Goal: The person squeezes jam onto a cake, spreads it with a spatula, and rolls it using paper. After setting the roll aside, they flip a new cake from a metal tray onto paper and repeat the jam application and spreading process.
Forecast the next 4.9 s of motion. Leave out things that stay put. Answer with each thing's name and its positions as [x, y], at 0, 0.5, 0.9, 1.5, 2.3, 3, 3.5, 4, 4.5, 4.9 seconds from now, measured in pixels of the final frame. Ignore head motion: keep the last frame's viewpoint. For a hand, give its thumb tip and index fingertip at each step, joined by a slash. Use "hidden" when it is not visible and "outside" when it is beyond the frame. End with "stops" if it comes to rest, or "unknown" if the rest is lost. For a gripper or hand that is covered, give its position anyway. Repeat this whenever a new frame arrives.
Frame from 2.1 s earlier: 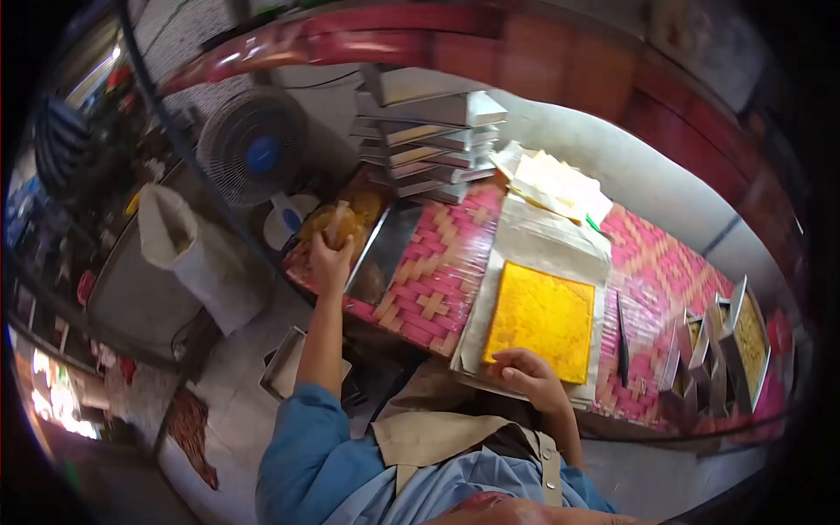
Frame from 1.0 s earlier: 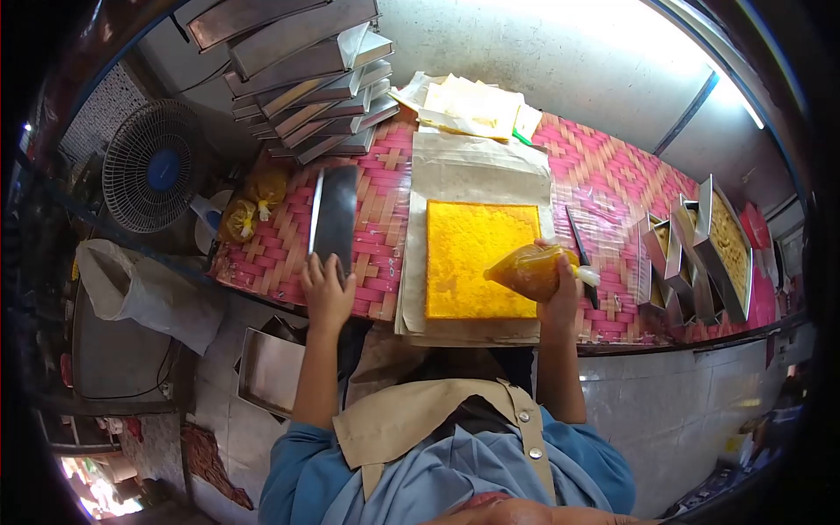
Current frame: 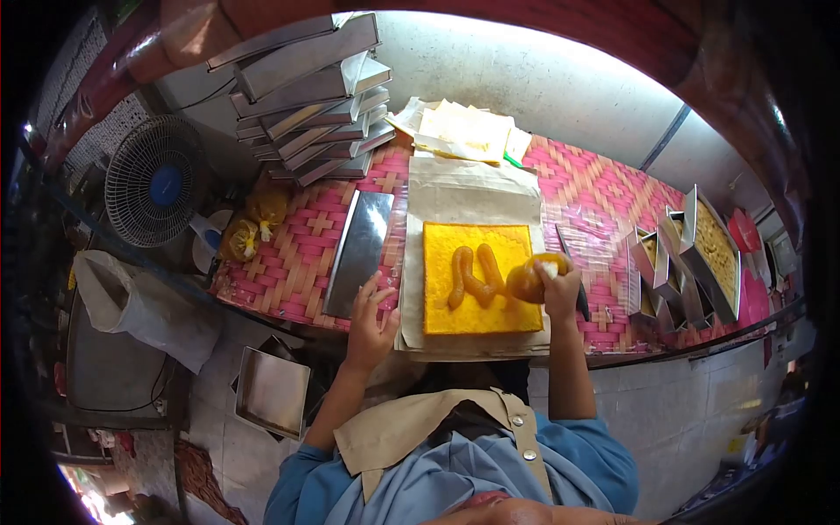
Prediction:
plastic piping bag of jam: [533, 280] [444, 280] [313, 250] stops
green spatula: [512, 161] [512, 161] [512, 161] [512, 161] [512, 161] [512, 161] [512, 161] [512, 161] [512, 161] [548, 138]
left hand: [396, 311]/[392, 289] [452, 304]/[438, 265] [320, 251]/[289, 236] [325, 262]/[291, 243] [335, 286]/[318, 271] [322, 299]/[315, 289] [386, 327]/[384, 315] [412, 348]/[408, 330] [410, 346]/[408, 341] [411, 345]/[407, 340]
right hand: [536, 261]/[538, 260] [491, 279]/[465, 270] [475, 311]/[449, 295] [502, 303]/[478, 291] [590, 375]/[561, 335] [580, 293]/[585, 279] [557, 210]/[561, 204] [513, 146]/[518, 139] [555, 147]/[558, 140] [561, 133]/[561, 118]

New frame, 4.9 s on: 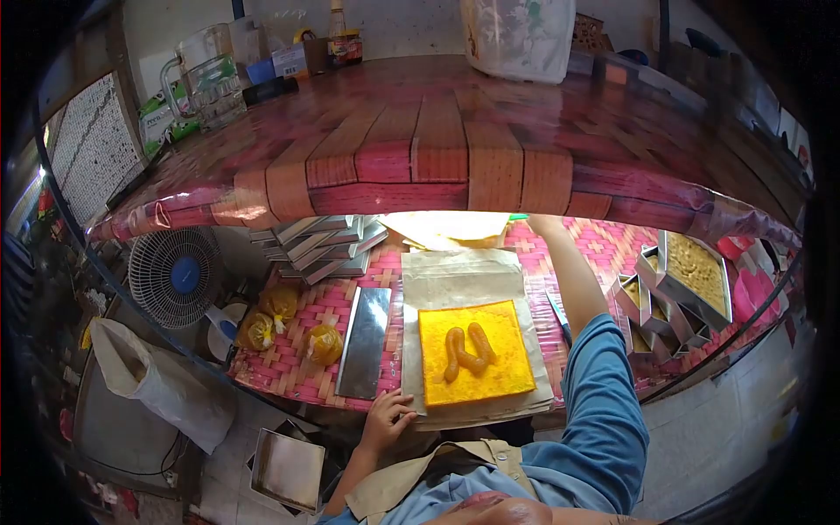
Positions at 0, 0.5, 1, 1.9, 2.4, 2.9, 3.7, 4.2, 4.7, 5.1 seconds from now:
green spatula: [518, 217] hidden hidden hidden hidden hidden hidden hidden [487, 331] [454, 398]
left hand: [414, 416]/[411, 412] [413, 416]/[410, 412] [415, 413]/[410, 409] [430, 243]/[425, 232] [430, 254]/[425, 245] [432, 260]/[426, 250] [437, 265]/[433, 254] [446, 271]/[445, 257] [422, 381]/[397, 349] [435, 415]/[403, 365]
right hand: [530, 209]/[529, 194] [506, 197]/[508, 196] [517, 237]/[513, 240] [545, 249]/[541, 247] [566, 285]/[561, 283] [559, 283]/[554, 280] [526, 253]/[529, 246] [520, 260]/[524, 250] [511, 352]/[508, 341] [492, 404]/[481, 395]

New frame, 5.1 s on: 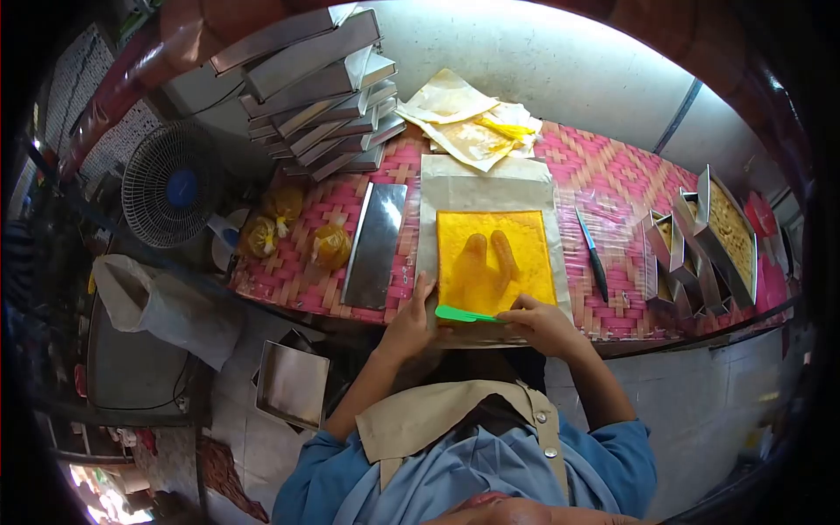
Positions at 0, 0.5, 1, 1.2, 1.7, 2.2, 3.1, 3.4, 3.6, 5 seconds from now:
green spatula: [472, 316] [492, 297] [510, 283] [502, 315] [535, 299] [569, 269] [550, 234] [547, 232] [535, 234] [476, 214]
right hand: [512, 328]/[502, 316] [525, 312]/[516, 301] [543, 310]/[535, 297] [536, 333]/[527, 320] [561, 335]/[550, 317] [590, 301]/[580, 283] [576, 258]/[562, 245] [570, 257]/[559, 243] [558, 257]/[551, 245] [510, 228]/[488, 220]

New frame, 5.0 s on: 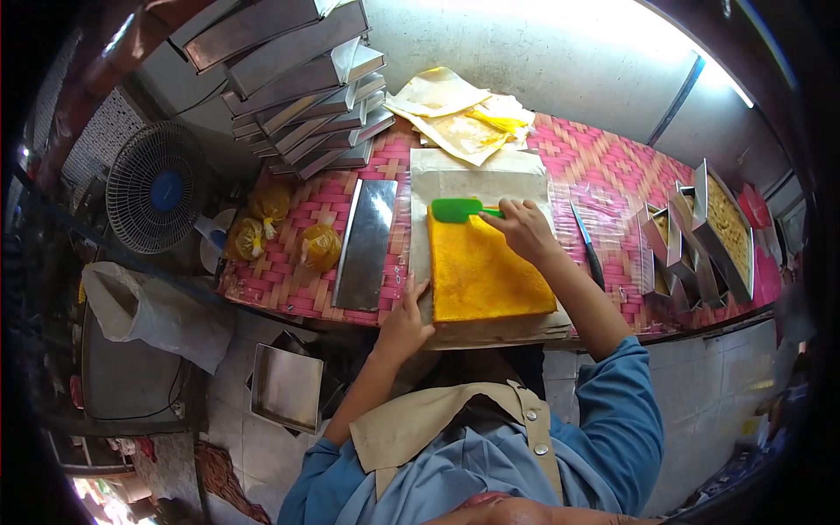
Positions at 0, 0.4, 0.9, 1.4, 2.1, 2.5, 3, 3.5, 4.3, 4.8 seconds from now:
green spatula: [470, 210] [512, 208] [544, 213] [462, 264] [503, 270] [498, 281] [526, 232] [551, 221] [503, 256] [536, 234]
right hand: [505, 224]/[482, 216] [534, 232]/[521, 219] [565, 243]/[556, 226] [491, 281]/[485, 272] [542, 282]/[524, 272] [533, 304]/[523, 293] [540, 265]/[542, 252] [565, 247]/[560, 239] [532, 278]/[529, 269] [547, 262]/[548, 250]

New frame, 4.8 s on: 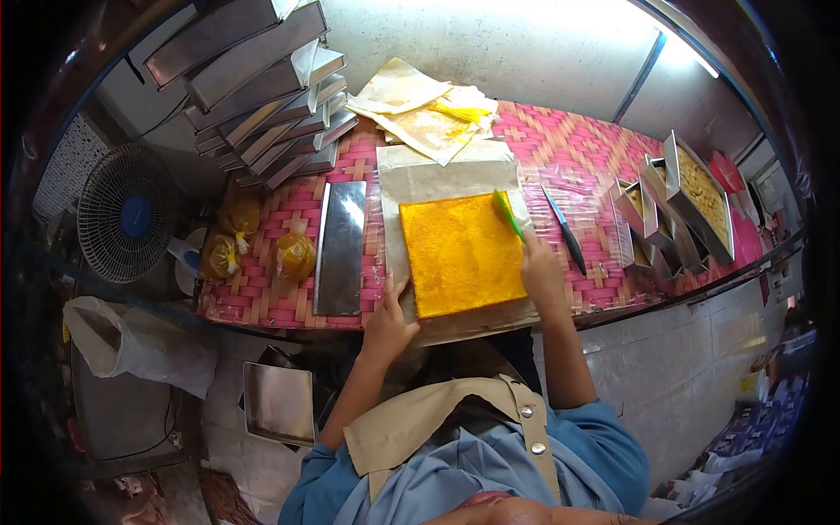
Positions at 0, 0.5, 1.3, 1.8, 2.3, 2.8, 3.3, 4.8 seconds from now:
green spatula: [511, 219] [432, 255] [490, 263] [514, 234] [494, 226] [475, 257] [550, 225] [487, 280]
left hand: [419, 322]/[390, 272] [418, 321]/[390, 271] [422, 321]/[389, 270] [426, 320]/[389, 270] [424, 319]/[387, 269] [425, 320]/[389, 271] [422, 320]/[388, 271] [418, 335]/[404, 291]
right hand: [525, 246]/[525, 234] [462, 274]/[457, 263] [522, 289]/[519, 279] [534, 267]/[535, 255] [515, 251]/[512, 241] [504, 283]/[496, 274] [573, 241]/[568, 236] [513, 307]/[501, 304]

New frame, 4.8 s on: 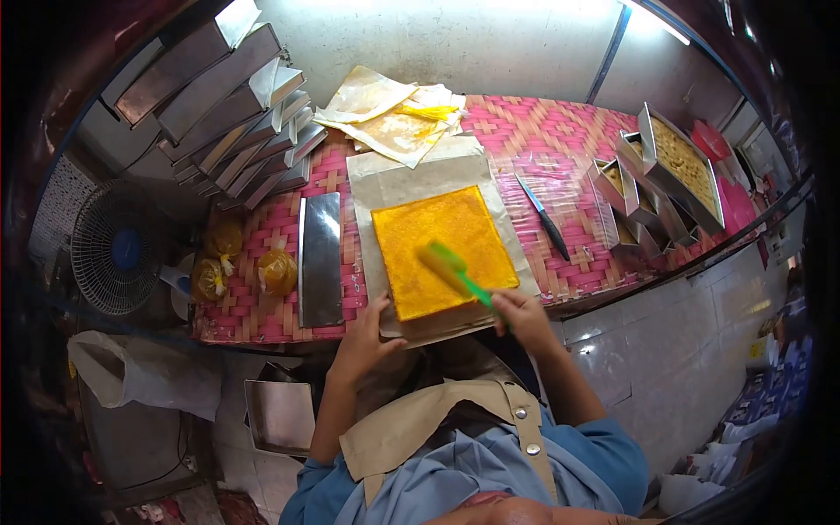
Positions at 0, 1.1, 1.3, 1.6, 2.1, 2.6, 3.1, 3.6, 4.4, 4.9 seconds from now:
green spatula: [463, 277] [437, 132] stops
square yellow sponge cake: [444, 252] [444, 252] [444, 251] [453, 272] [449, 274] [443, 243] hidden hidden hidden hidden
sheet of brown paper: [440, 240] [440, 239] [441, 241] [447, 254] [446, 257] [444, 248] [434, 218] [426, 206] [448, 289] [431, 304]
left hand: [401, 338]/[382, 296] [396, 323]/[392, 320] [397, 324]/[391, 323] [399, 338]/[390, 336] [393, 311]/[385, 310] [384, 259]/[376, 258] [376, 201]/[372, 198] [446, 293]/[430, 267] [453, 293]/[476, 242] [351, 299]/[322, 284]
right hand: [490, 302]/[479, 299] [499, 309]/[512, 299] [522, 294]/[527, 287] [531, 310]/[536, 307] [521, 291]/[524, 291] [506, 234]/[511, 237] [481, 196]/[490, 179] [426, 208]/[430, 194] [516, 138]/[499, 153] [418, 141]/[419, 158]

